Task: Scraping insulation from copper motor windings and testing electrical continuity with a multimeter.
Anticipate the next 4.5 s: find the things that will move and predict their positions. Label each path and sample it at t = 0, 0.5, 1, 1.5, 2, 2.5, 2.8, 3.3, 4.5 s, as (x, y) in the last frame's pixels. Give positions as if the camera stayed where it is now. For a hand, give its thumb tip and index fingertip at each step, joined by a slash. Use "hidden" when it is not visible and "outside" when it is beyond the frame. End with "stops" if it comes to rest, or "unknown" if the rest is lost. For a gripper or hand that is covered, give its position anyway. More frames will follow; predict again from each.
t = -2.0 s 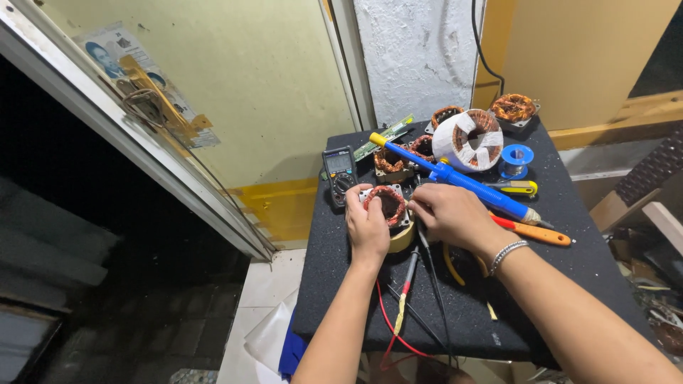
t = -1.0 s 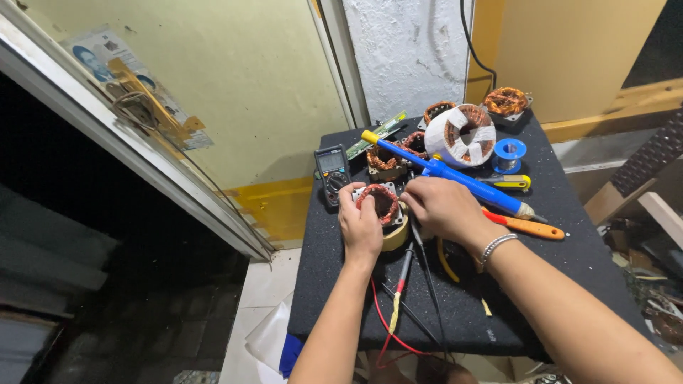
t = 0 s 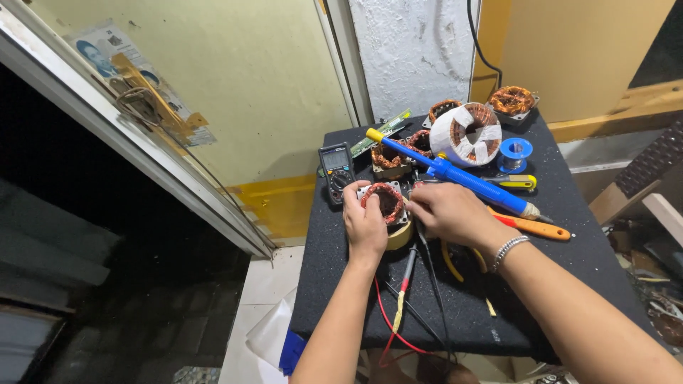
small metal scraping blade: (407, 203) (406, 202) (406, 203) (405, 200) (405, 201) (404, 202) (413, 189) (415, 191) (407, 203)
left hand: (371, 199)/(367, 185) (370, 199)/(366, 186) (370, 199)/(367, 185) (370, 199)/(367, 185) (371, 199)/(367, 186) (370, 200)/(364, 186) (373, 199)/(363, 188) (375, 194)/(371, 184) (388, 194)/(377, 180)
right hand: (408, 206)/(421, 211) (409, 205)/(419, 208) (410, 209)/(420, 211) (409, 200)/(420, 204) (410, 205)/(422, 207) (411, 209)/(414, 206) (416, 190)/(423, 196) (422, 195)/(426, 191) (416, 205)/(419, 200)

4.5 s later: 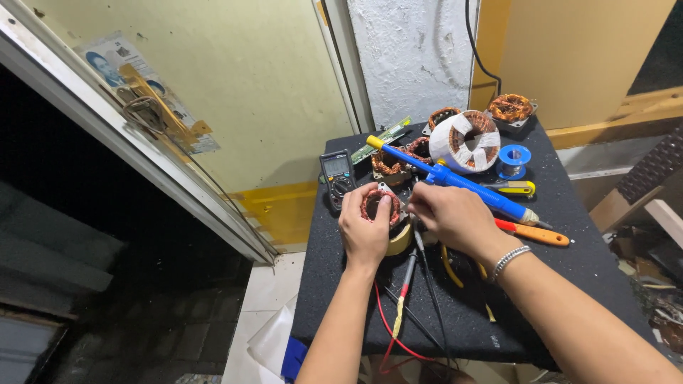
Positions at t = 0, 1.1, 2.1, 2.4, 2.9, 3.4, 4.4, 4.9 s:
left hand: (387, 199)/(376, 185) (386, 200)/(375, 187) (380, 199)/(366, 193) stops

